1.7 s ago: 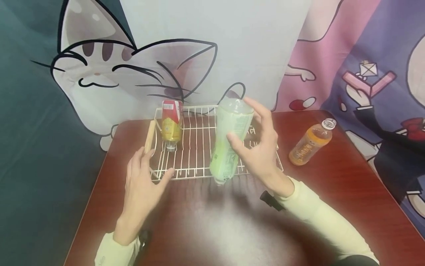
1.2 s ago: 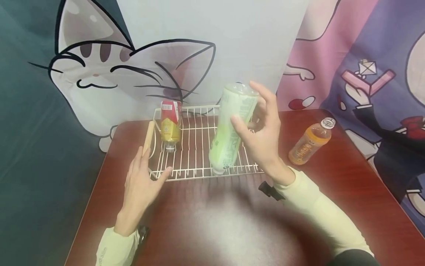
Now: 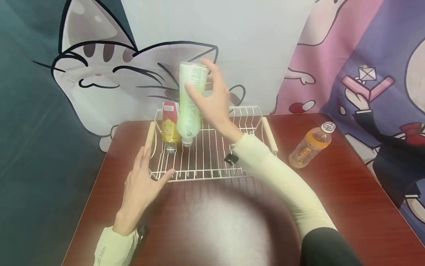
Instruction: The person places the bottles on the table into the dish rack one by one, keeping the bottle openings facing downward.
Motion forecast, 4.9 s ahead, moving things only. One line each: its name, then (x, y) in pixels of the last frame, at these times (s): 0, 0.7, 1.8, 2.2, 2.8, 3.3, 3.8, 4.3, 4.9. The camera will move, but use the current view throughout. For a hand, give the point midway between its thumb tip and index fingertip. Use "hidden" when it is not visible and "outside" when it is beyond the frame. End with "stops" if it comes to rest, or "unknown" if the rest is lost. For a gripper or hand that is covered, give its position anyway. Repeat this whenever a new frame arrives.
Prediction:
pale green bottle: (191, 103) (186, 111) (188, 119) (192, 120) stops
right hand: (192, 71) (188, 81) (187, 91) (190, 92) (192, 94) (191, 96) (193, 95) (204, 89) (232, 108)

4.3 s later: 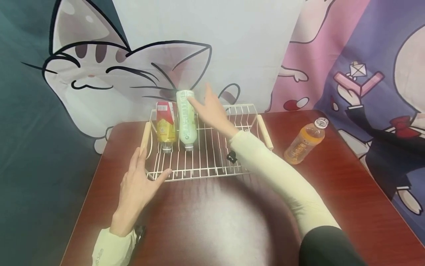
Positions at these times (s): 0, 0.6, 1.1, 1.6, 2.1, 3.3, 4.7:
right hand: (198, 88) (226, 106) (268, 138) (303, 157) (325, 160) (330, 139) (299, 143)

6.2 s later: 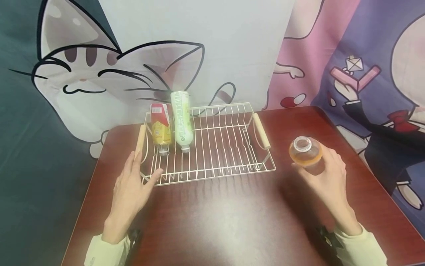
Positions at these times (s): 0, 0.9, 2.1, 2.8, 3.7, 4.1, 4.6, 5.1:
clear bottle with orange label: (306, 154) (292, 165) (252, 181) (246, 185) (248, 173) (246, 168) (238, 162) (252, 127)
left hand: (147, 160) (149, 160) (232, 190) (230, 194) (225, 188) (223, 188) (216, 185) (156, 161)
right hand: (304, 155) (298, 157) (256, 170) (250, 179) (275, 156) (270, 148) (260, 136) (267, 102)

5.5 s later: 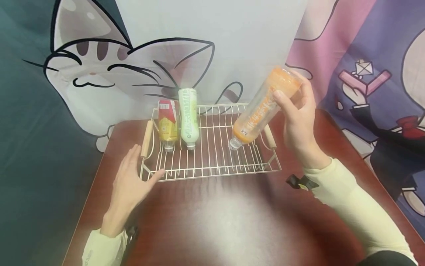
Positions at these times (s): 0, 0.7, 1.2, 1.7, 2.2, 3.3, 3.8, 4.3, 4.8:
clear bottle with orange label: (265, 107) (264, 99) (261, 95) (249, 92) (237, 94) (212, 111) (210, 115) (211, 116) hidden
right hand: (280, 81) (279, 71) (274, 67) (260, 62) (243, 65) (212, 83) (209, 89) (210, 90) unknown

